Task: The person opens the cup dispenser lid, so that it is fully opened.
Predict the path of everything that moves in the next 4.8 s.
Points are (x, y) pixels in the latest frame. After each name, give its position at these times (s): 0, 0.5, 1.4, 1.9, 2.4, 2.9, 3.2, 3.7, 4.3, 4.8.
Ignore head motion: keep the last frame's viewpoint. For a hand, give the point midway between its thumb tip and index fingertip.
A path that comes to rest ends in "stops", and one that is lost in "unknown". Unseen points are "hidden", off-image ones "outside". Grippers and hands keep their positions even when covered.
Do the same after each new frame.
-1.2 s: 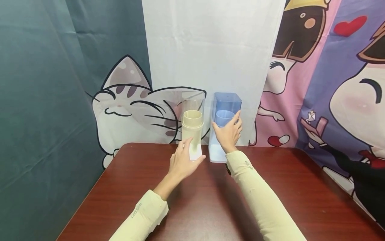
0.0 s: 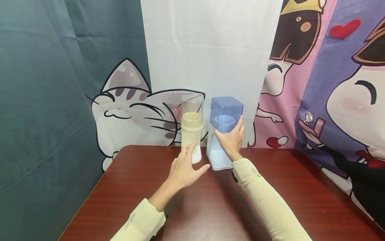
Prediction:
translucent blue dispenser lid: (226, 115) (227, 120) (227, 136) (224, 148) (224, 158) stops
pale blue cup dispenser base: (221, 144) (221, 150) (221, 170) (219, 183) (218, 195) stops
left hand: (203, 153) (206, 159) (202, 165) (202, 169) (202, 179) (207, 181) stops
right hand: (228, 122) (231, 128) (238, 148) (238, 159) (238, 170) (239, 172) (238, 162) (237, 156) (230, 162) (231, 161)

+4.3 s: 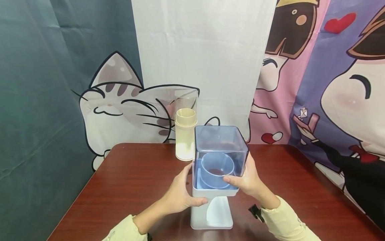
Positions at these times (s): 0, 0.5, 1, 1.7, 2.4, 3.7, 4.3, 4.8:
translucent blue dispenser lid: (220, 157) (220, 156) (220, 157) (221, 156) hidden (233, 148) (244, 145) (248, 149)

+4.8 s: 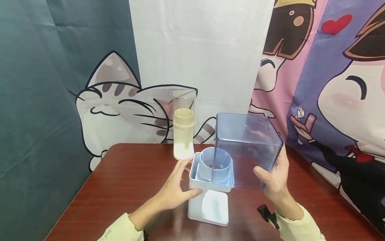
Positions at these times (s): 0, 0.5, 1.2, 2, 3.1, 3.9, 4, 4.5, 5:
translucent blue dispenser lid: (246, 150) (254, 150) (255, 153) (258, 160) (249, 166) (247, 168) (244, 170) (237, 173) (232, 174)
pale blue cup dispenser base: (211, 188) (209, 184) (207, 180) (206, 175) (209, 169) (210, 164) (210, 163) (211, 160) (212, 157)
left hand: (197, 174) (194, 171) (191, 169) (190, 164) (201, 153) (203, 147) (203, 147) (204, 145) (204, 143)
right hand: (259, 148) (270, 148) (273, 150) (273, 159) (266, 164) (263, 167) (261, 167) (252, 170) (247, 169)

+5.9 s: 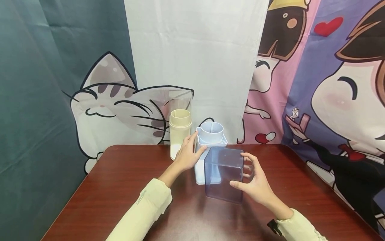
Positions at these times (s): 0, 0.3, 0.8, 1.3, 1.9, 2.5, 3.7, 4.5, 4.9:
translucent blue dispenser lid: (224, 174) (224, 172) (223, 171) (223, 170) (221, 169) (221, 170) (220, 168) stops
pale blue cup dispenser base: (210, 151) (210, 150) (211, 147) (212, 144) (211, 142) (212, 140) (212, 138) stops
left hand: (202, 138) (202, 138) (203, 134) (204, 132) (205, 130) stops
right hand: (236, 168) (236, 167) (234, 166) (234, 165) (231, 163) (230, 164) (229, 163) stops

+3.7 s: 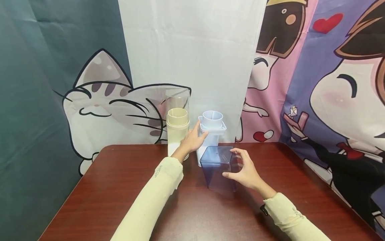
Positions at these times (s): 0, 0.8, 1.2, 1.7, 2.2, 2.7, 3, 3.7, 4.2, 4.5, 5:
left hand: (203, 125) (203, 127) (203, 127) (192, 139) (180, 155) (177, 158) (178, 159) (174, 158) (170, 155) (167, 152) (167, 147)
right hand: (227, 163) (227, 161) (227, 160) (228, 158) (230, 158) (230, 157) (231, 157) (230, 156) (226, 150) (223, 146) (209, 140)

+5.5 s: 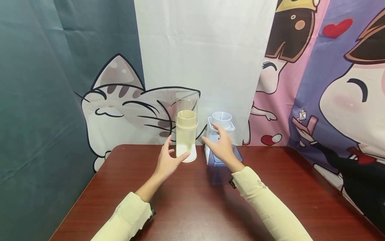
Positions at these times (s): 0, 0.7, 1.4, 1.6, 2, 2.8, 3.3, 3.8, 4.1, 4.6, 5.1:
cream cup dispenser with clear lid: (186, 127) (186, 127) (186, 127) (186, 126) (186, 127) (184, 128) (183, 130) (184, 135) (184, 140) (187, 149) (194, 160)
left hand: (179, 144) (178, 145) (178, 147) (177, 148) (177, 149) (175, 150) (172, 149) (168, 150) (167, 151) (168, 152) (178, 161)
right hand: (207, 130) (196, 116) (190, 105) (188, 103) (185, 104) (185, 105) (186, 107) (187, 111) (188, 115) (196, 124) (205, 131)

